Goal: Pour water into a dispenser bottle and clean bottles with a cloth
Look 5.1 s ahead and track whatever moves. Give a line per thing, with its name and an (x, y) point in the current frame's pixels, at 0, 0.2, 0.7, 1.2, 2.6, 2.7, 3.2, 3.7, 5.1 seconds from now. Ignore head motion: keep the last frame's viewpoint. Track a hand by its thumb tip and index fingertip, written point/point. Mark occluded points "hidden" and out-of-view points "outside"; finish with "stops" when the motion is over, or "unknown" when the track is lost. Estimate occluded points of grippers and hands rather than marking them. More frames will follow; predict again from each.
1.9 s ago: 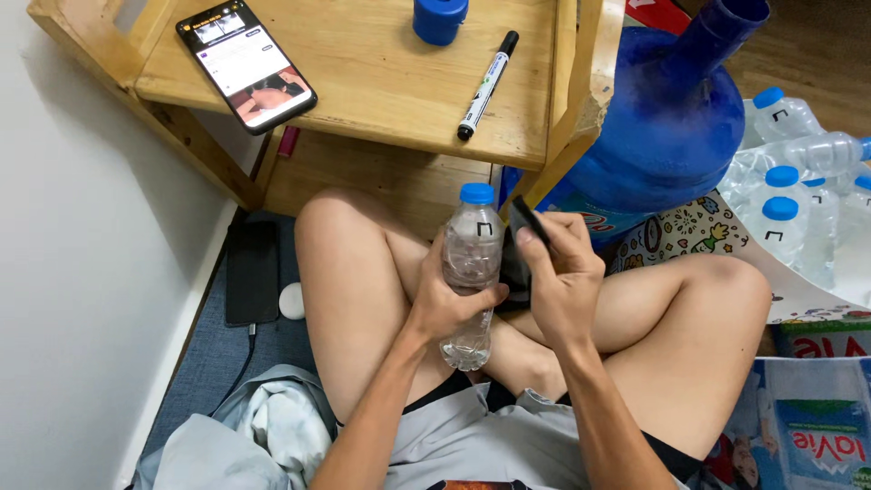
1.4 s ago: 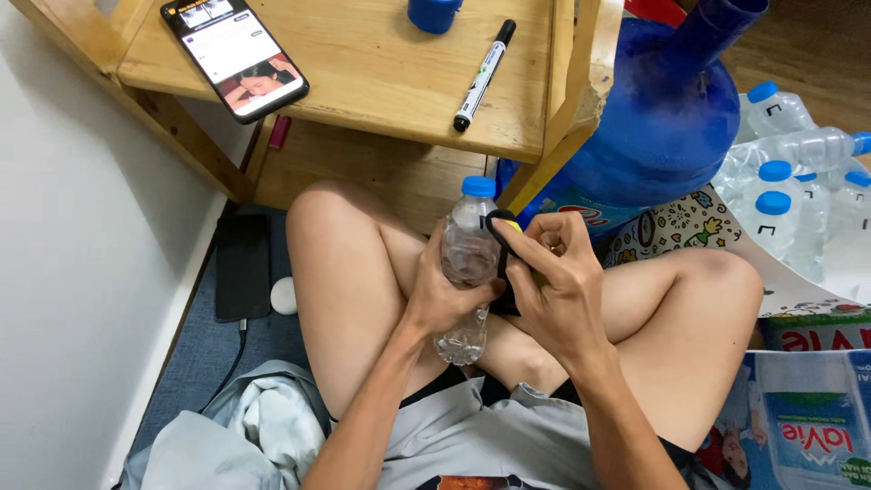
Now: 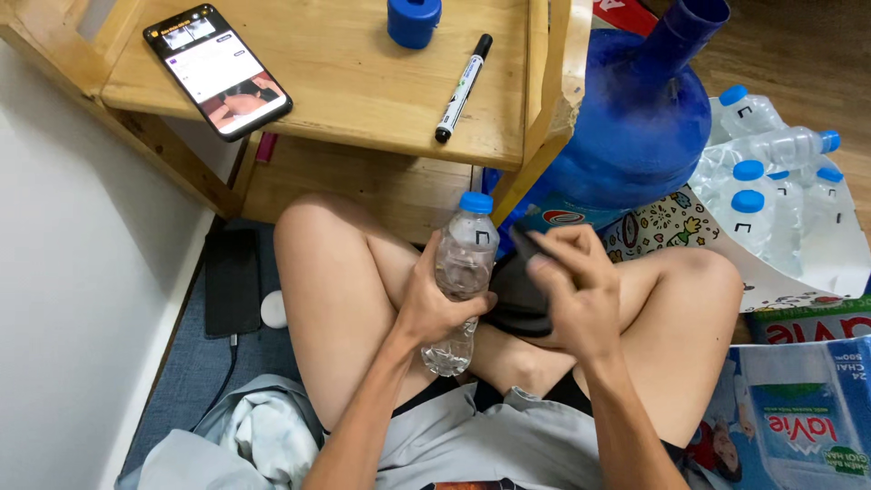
yellow and grey cloth: (520, 286) (521, 278) (507, 281) (507, 284) (503, 274) (495, 271) (497, 270) (501, 274) (488, 275)
left hand: (491, 298)/(469, 247) (495, 296)/(473, 243) (493, 300)/(475, 235) (492, 303)/(471, 238) (490, 296)/(467, 237) (494, 302)/(467, 238) (496, 306)/(467, 234) (493, 306)/(467, 238) (461, 258)/(439, 209)
right hand: (537, 260)/(530, 235) (532, 233)/(516, 220) (490, 250)/(504, 230) (496, 249)/(506, 235) (507, 236)/(506, 223) (487, 238)/(500, 222) (484, 243)/(493, 223) (491, 241)/(494, 232) (494, 264)/(479, 243)

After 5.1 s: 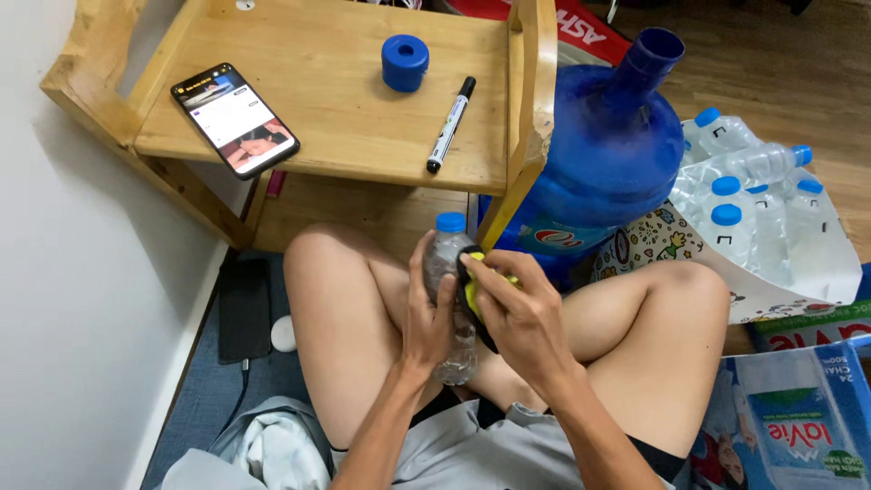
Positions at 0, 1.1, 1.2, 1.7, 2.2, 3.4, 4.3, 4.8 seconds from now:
clear plastic water bottle with blue cap: (452, 295) (451, 290) (447, 290) (445, 291) (450, 297) (432, 321) (382, 281) (409, 305)
yellow and grey cloth: (475, 289) (480, 283) (474, 289) (465, 291) (479, 281) (475, 293) (460, 310) (462, 302)
left hand: (450, 274)/(430, 230) (443, 265)/(429, 223) (439, 266)/(429, 226) (426, 262)/(427, 229) (438, 272)/(439, 230) (438, 261)/(438, 249) (330, 268)/(375, 219) (364, 282)/(406, 238)
right hand: (480, 278)/(465, 259) (483, 246)/(466, 229) (481, 271)/(464, 252) (475, 268)/(453, 256) (486, 251)/(466, 236) (480, 260)/(457, 243) (410, 324)/(403, 253) (419, 279)/(408, 210)

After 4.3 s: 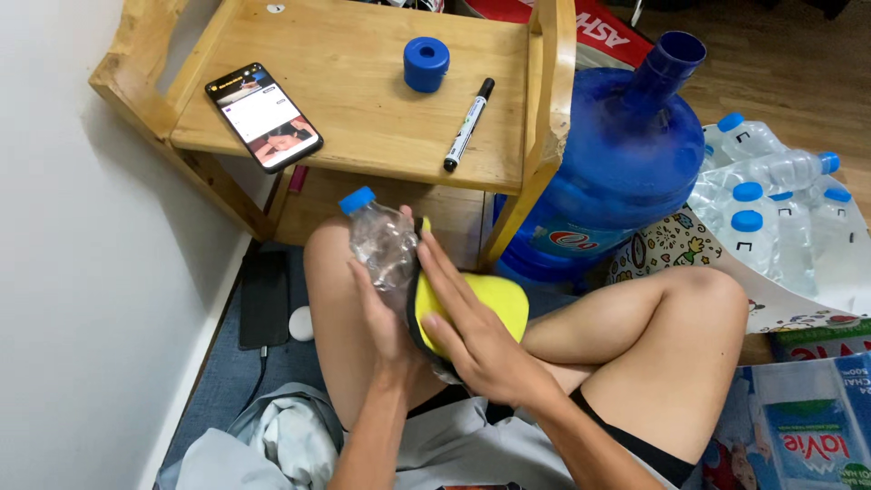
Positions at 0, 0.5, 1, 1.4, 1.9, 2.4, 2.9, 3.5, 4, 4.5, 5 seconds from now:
clear plastic water bottle with blue cap: (399, 275) (424, 299) (445, 270) (457, 259) (431, 292) (407, 268) (440, 307) (434, 265) (450, 262) (432, 297) (419, 272)
yellow and grey cloth: (474, 305) (476, 295) (499, 334) (486, 320) (447, 266) (485, 345) (447, 257) (472, 323) (470, 290) (444, 267) (459, 327)
left hand: (350, 260)/(394, 215) (383, 274)/(424, 234) (414, 243)/(412, 214) (430, 247)/(437, 207) (384, 273)/(422, 227) (359, 243)/(405, 217) (401, 262)/(441, 231) (394, 244)/(412, 228) (401, 255)/(444, 219) (405, 299)/(420, 211) (372, 248)/(440, 237)
right hand: (425, 316)/(421, 248) (436, 273)/(427, 207) (486, 319)/(479, 283) (466, 324)/(489, 267) (421, 254)/(419, 192) (455, 316)/(444, 263) (427, 270)/(428, 196) (460, 306)/(477, 245) (451, 312)/(480, 241) (437, 261)/(427, 184) (458, 326)/(459, 246)

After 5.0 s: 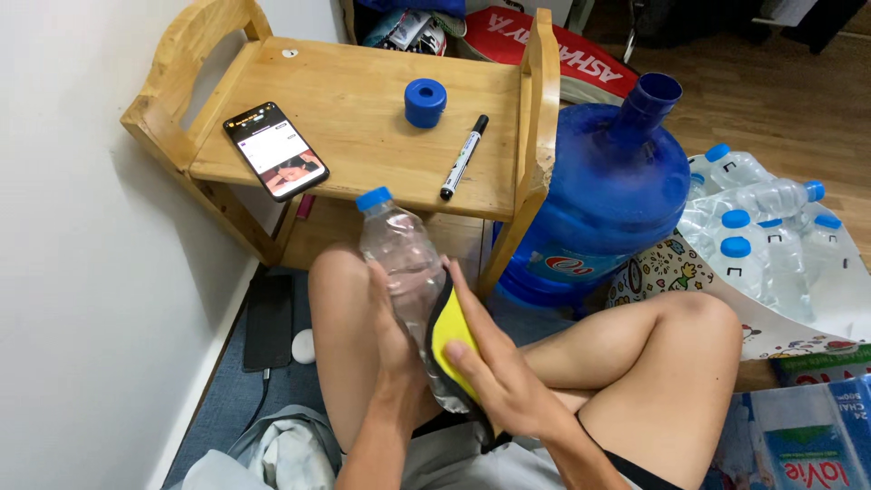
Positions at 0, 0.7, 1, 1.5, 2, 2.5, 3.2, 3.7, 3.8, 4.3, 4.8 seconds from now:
clear plastic water bottle with blue cap: (416, 293) (421, 326) (385, 300) (421, 276) (416, 320) (385, 293) (391, 299) (403, 304) (414, 313) (444, 314) (452, 317)
yellow and grey cloth: (456, 347) (425, 288) (433, 337) (458, 348) (429, 300) (453, 347) (497, 363) stops
whiteboard marker: (464, 158) (464, 158) (464, 158) (464, 158) (464, 158) (464, 158) (462, 157) (483, 180) (549, 242) (507, 281) (534, 301)
black marker cap: (480, 124) (480, 124) (480, 124) (480, 124) (480, 124) (480, 124) (481, 123) (488, 162) (490, 178) (500, 238) (534, 264)
left hand: (372, 270)/(437, 260) (365, 285)/(413, 249) (340, 282)/(389, 249) (375, 262)/(404, 235) (366, 296)/(414, 252) (336, 277)/(396, 257) (348, 286)/(400, 265) (381, 285)/(420, 267) (393, 296)/(432, 279) (429, 300)/(453, 268) (447, 304)/(462, 282)
right hand: (451, 343)/(453, 267) (398, 306)/(395, 242) (402, 344)/(407, 259) (435, 338)/(460, 278) (399, 305)/(411, 228) (437, 336)/(426, 287) (456, 172)/(450, 165) (460, 205)/(476, 165) (532, 249)/(549, 224) (504, 305)/(514, 272) (529, 282)/(526, 251)

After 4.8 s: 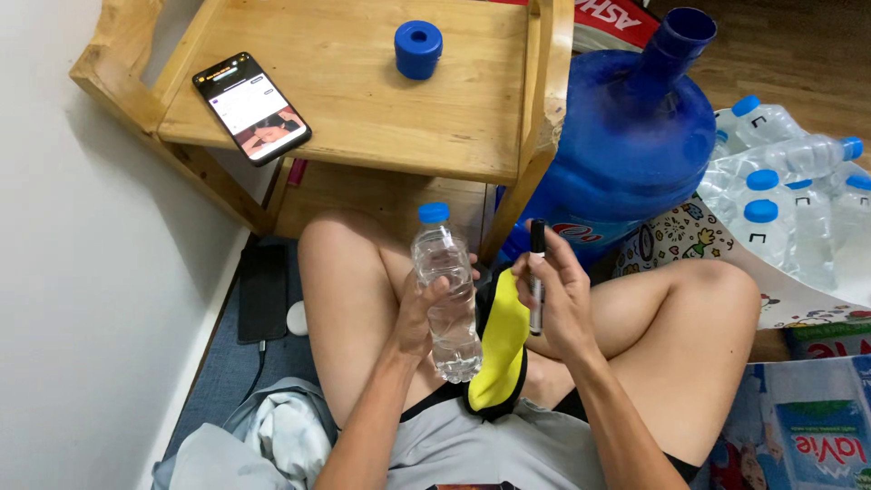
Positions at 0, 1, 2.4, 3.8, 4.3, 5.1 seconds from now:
clear plastic water bottle with blue cap: (448, 294) (445, 288) (458, 13) (447, 32) stops
whiteboard marker: (536, 278) (509, 281) (562, 211) (689, 72) outside outside
black marker cap: (538, 237) (500, 260) (535, 164) outside outside (371, 5)
left hand: (443, 281)/(459, 256) (448, 274)/(455, 245) (497, 142)/(519, 78) (519, 71)/outside (505, 38)/outside (500, 42)/outside
right hand: (531, 257)/(529, 223) (504, 272)/(494, 263) (558, 210)/(509, 204) (647, 38)/(643, 52) outside outside

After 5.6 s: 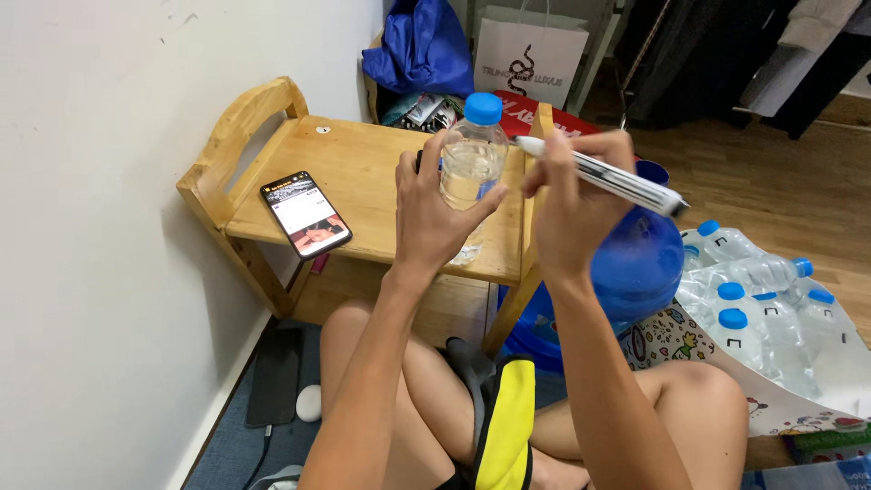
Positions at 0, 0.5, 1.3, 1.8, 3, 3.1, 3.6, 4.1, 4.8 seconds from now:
clear plastic water bottle with blue cap: (471, 177) (477, 184) (477, 184) (477, 184) (447, 307) (498, 322) (687, 350) (738, 387) (712, 329)
whiteboard marker: (599, 174) (574, 323) (531, 346) (530, 351) (505, 236) stops
black marker cap: (419, 161) (449, 255) (463, 297) (498, 296) (514, 215) stops
left hand: (512, 187)/(457, 124) (355, 256)/(450, 202) (446, 294)/(475, 283) (467, 270)/(447, 236) (481, 343)/(431, 291) (518, 381)/(471, 301) (637, 283)/(651, 248) (742, 329)/(760, 330) (738, 271)/(677, 257)
right hand: (551, 126)/(559, 145) (567, 321)/(534, 289) (508, 330)/(489, 318) (508, 340)/(544, 338) (475, 352)/(475, 241) (458, 370)/(459, 291) (632, 382)/(618, 317) (673, 439)/(613, 387) (633, 338)/(668, 314)

